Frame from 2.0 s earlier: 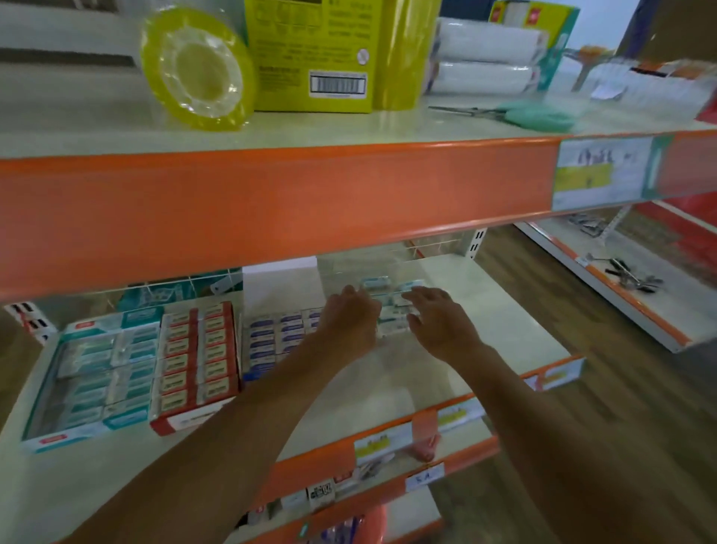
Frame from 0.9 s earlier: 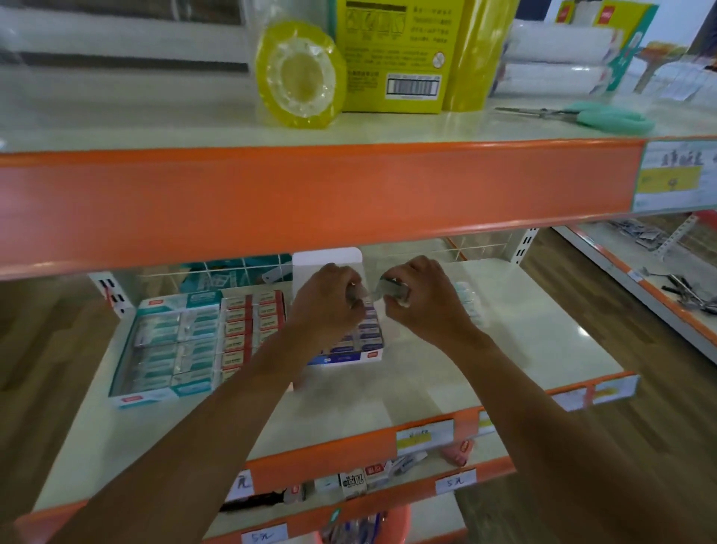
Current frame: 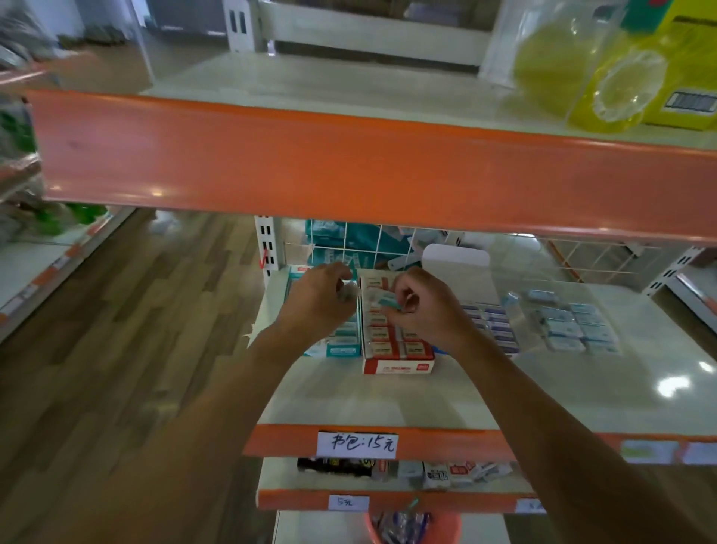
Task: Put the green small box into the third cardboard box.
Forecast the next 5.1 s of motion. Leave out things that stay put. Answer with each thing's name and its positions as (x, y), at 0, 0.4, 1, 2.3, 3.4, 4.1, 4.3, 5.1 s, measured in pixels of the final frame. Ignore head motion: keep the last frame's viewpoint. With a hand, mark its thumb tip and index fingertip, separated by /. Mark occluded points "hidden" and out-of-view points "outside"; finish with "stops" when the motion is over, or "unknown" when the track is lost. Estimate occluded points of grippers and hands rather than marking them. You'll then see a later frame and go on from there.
small green and white box: (348, 289) (325, 290) (310, 293) hidden hidden hidden hidden hidden
small green and white box: (385, 299) (355, 301) (341, 310) hidden hidden hidden hidden hidden
left hand: (354, 281)/(353, 274) (330, 282)/(326, 275) (311, 300)/(316, 280) (305, 305)/(304, 303) (439, 294)/(435, 278) (583, 335)/(574, 325) (571, 343)/(563, 336) (589, 354)/(577, 332)
right hand: (384, 311)/(400, 303) (356, 311)/(368, 307) (336, 316)/(340, 310) (344, 316)/(339, 281) (467, 307)/(472, 276) (607, 355)/(608, 334) (610, 362)/(605, 347) (605, 360)/(606, 351)

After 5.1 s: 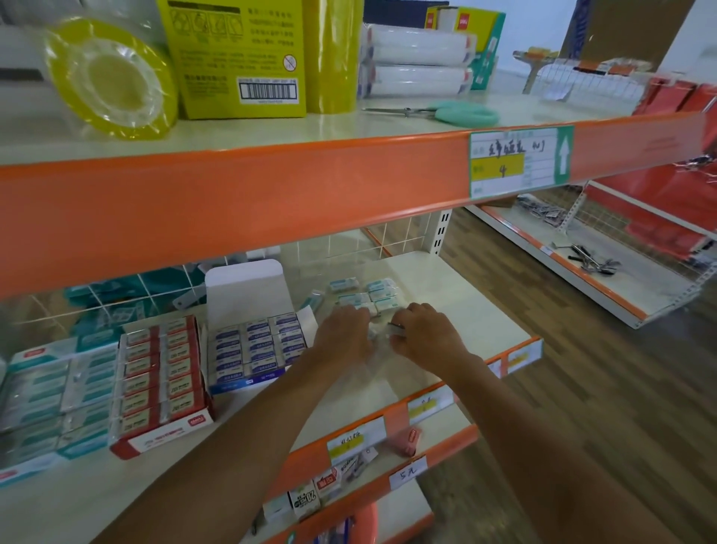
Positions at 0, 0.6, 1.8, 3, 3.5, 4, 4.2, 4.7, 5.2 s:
small green and white box: (372, 329) (248, 312) (41, 393) (54, 414) (37, 418) (47, 430) hidden hidden hidden
small green and white box: (394, 329) (284, 310) (58, 396) (91, 410) (91, 412) (91, 415) (92, 417) hidden hidden
left hand: (376, 331)/(367, 313) (246, 325)/(237, 313) (6, 413)/(8, 400) (22, 426)/(34, 406) (16, 440)/(7, 419) (17, 429)/(23, 423) (25, 431)/(23, 423) (28, 420)/(29, 407) (167, 340)/(168, 340)
right hand: (392, 331)/(396, 320) (271, 318)/(280, 304) (78, 403)/(74, 398) (83, 410)/(83, 406) (88, 402)/(86, 405) (87, 405)/(86, 404) (93, 383)/(88, 377) (75, 411)/(87, 385) (206, 342)/(209, 316)

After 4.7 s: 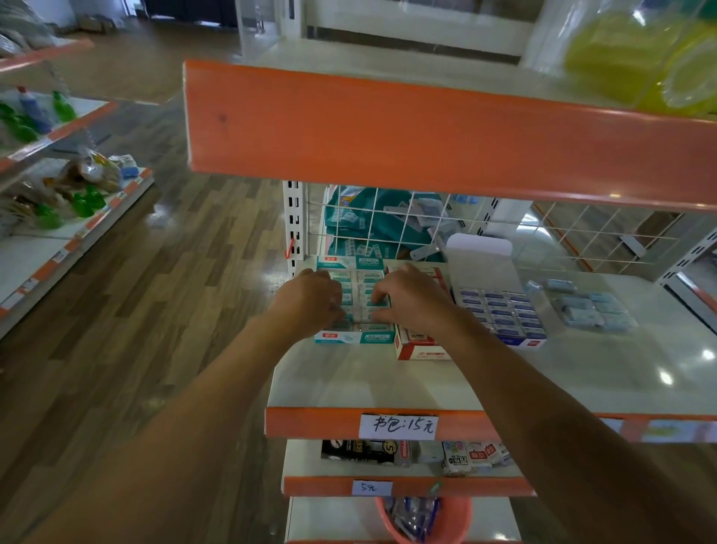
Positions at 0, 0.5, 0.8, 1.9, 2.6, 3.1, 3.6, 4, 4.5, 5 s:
small green and white box: (583, 317) (583, 317) (586, 318) (597, 319) (591, 301) (503, 274) (409, 286) (360, 295) (342, 301) (341, 321)
small green and white box: (617, 322) (617, 322) (618, 322) (620, 323) (613, 313) (538, 288) (445, 295) (407, 299) (378, 305) (370, 322)
left hand: (345, 305)/(339, 296) (451, 281)/(441, 281) (539, 292)/(527, 288) (596, 326)/(586, 307) (587, 315)/(582, 298) (510, 293)/(510, 261) (411, 297)/(409, 278) (368, 309)/(368, 290) (340, 303)/(343, 296) (336, 318)/(334, 307)
right hand: (370, 310)/(373, 295) (476, 294)/(476, 273) (566, 311)/(565, 288) (624, 328)/(617, 317) (607, 324)/(605, 306) (522, 298)/(532, 278) (437, 309)/(454, 289) (406, 310)/(405, 294) (379, 305)/(373, 290) (371, 315)/(369, 312)

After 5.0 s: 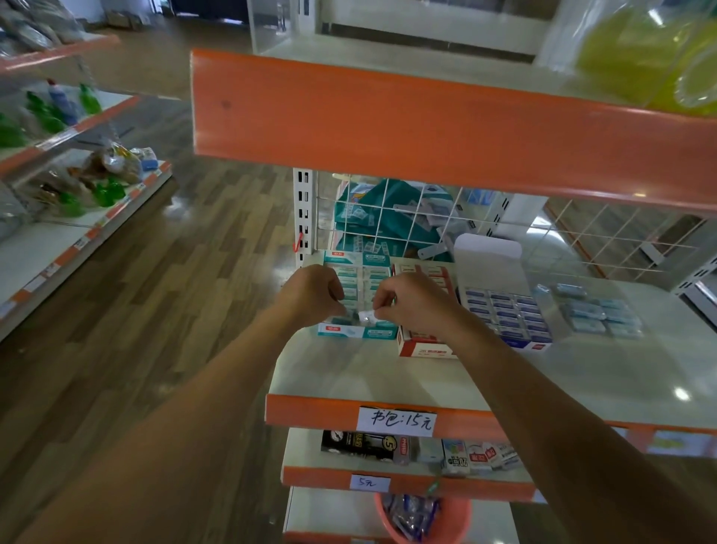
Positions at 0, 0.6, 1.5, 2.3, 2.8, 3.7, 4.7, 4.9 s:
small green and white box: (587, 325) (587, 325) (587, 325) (587, 325) (587, 325) (591, 348) (455, 280) (428, 280)
small green and white box: (624, 330) (624, 330) (624, 330) (624, 330) (624, 330) (638, 350) (499, 283) (471, 282)
left hand: (340, 312)/(338, 301) (349, 310)/(345, 307) (375, 282)/(373, 270) (600, 313)/(587, 308) (602, 331)/(593, 322) (618, 341)/(599, 323) (461, 290)/(464, 269) (429, 286)/(431, 267)
right hand: (375, 310)/(373, 308) (373, 317)/(374, 313) (394, 295)/(399, 280) (615, 333)/(620, 312) (633, 348)/(628, 324) (640, 346)/(635, 343) (501, 296)/(513, 283) (468, 290)/(486, 280)

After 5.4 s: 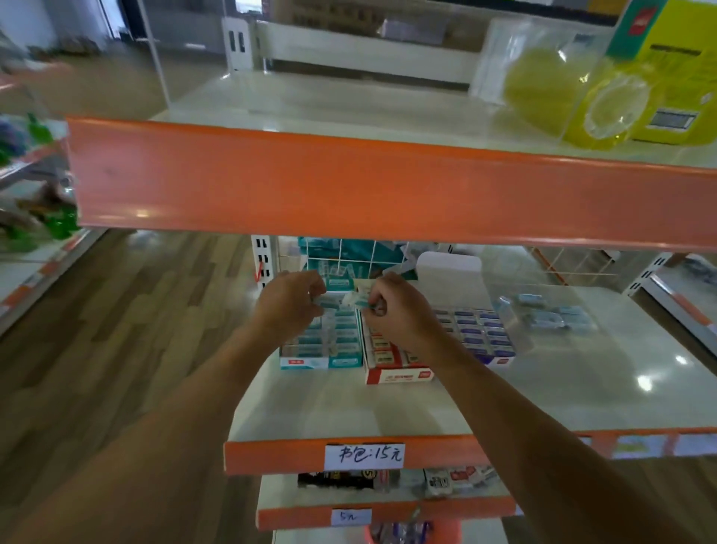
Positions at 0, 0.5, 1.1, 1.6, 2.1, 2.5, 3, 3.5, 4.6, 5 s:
small green and white box: (328, 301) (315, 299) (313, 296) hidden hidden hidden hidden hidden hidden hidden
small green and white box: (358, 302) (338, 299) (340, 296) hidden hidden hidden hidden hidden hidden hidden
small green and white box: (546, 320) (546, 320) (546, 320) (546, 320) (548, 320) (549, 320) (552, 320) (555, 317) (390, 289) (346, 297)
small green and white box: (578, 322) (578, 322) (578, 322) (578, 322) (576, 322) (575, 323) (573, 323) (573, 324) (429, 291) (381, 299)
left hand: (321, 308)/(321, 292) (302, 295)/(308, 287) (303, 292)/(306, 290) (320, 292)/(322, 283) (454, 291)/(449, 287) (542, 302)/(533, 302) (559, 329)/(553, 320) (554, 323)/(557, 315) (402, 307)/(394, 289) (346, 312)/(346, 291)
right hand: (362, 309)/(372, 303) (344, 303)/(351, 301) (343, 293)/(346, 298) (350, 293)/(349, 291) (485, 305)/(486, 286) (568, 330)/(566, 309) (589, 341)/(576, 316) (587, 329)/(583, 315) (419, 306)/(429, 290) (385, 311)/(399, 304)

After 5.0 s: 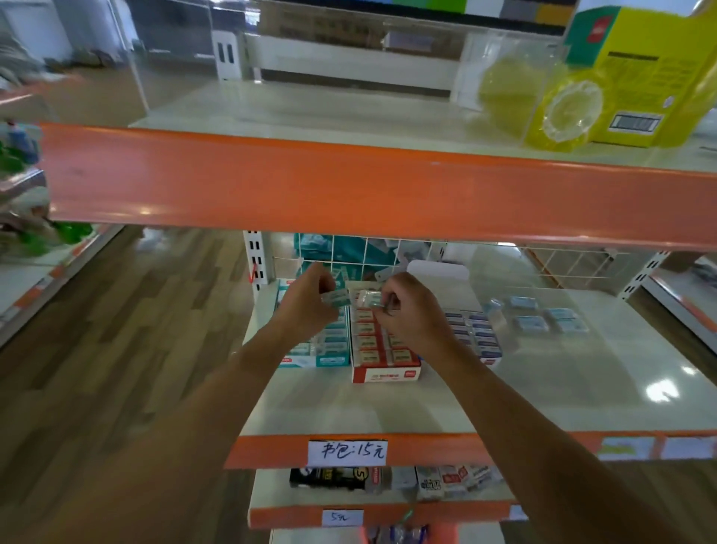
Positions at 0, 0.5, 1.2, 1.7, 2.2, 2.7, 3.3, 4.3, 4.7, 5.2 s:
small green and white box: (335, 297) (306, 301) (298, 305) (297, 310) hidden hidden hidden hidden hidden hidden
small green and white box: (369, 299) (342, 299) (325, 304) (327, 309) hidden hidden hidden hidden hidden hidden
small green and white box: (531, 323) (531, 323) (531, 323) (531, 323) (531, 323) (531, 323) (531, 323) (541, 320) (485, 300) (404, 290)
small green and white box: (570, 326) (570, 326) (570, 326) (570, 326) (570, 326) (570, 326) (570, 326) (583, 328) (529, 300) (437, 296)
left hand: (333, 312)/(334, 291) (307, 314)/(304, 293) (297, 306)/(298, 296) (299, 303)/(302, 301) (349, 290)/(348, 273) (492, 300)/(488, 284) (542, 323)/(537, 319) (550, 327)/(554, 311) (494, 310)/(497, 285) (415, 299)/(412, 292)
right hand: (372, 311)/(385, 304) (348, 308)/(352, 287) (327, 309)/(335, 296) (326, 306)/(332, 304) (365, 296)/(369, 283) (512, 313)/(516, 296) (570, 342)/(570, 317) (583, 331)/(584, 317) (529, 309)/(539, 303) (435, 305)/(448, 301)

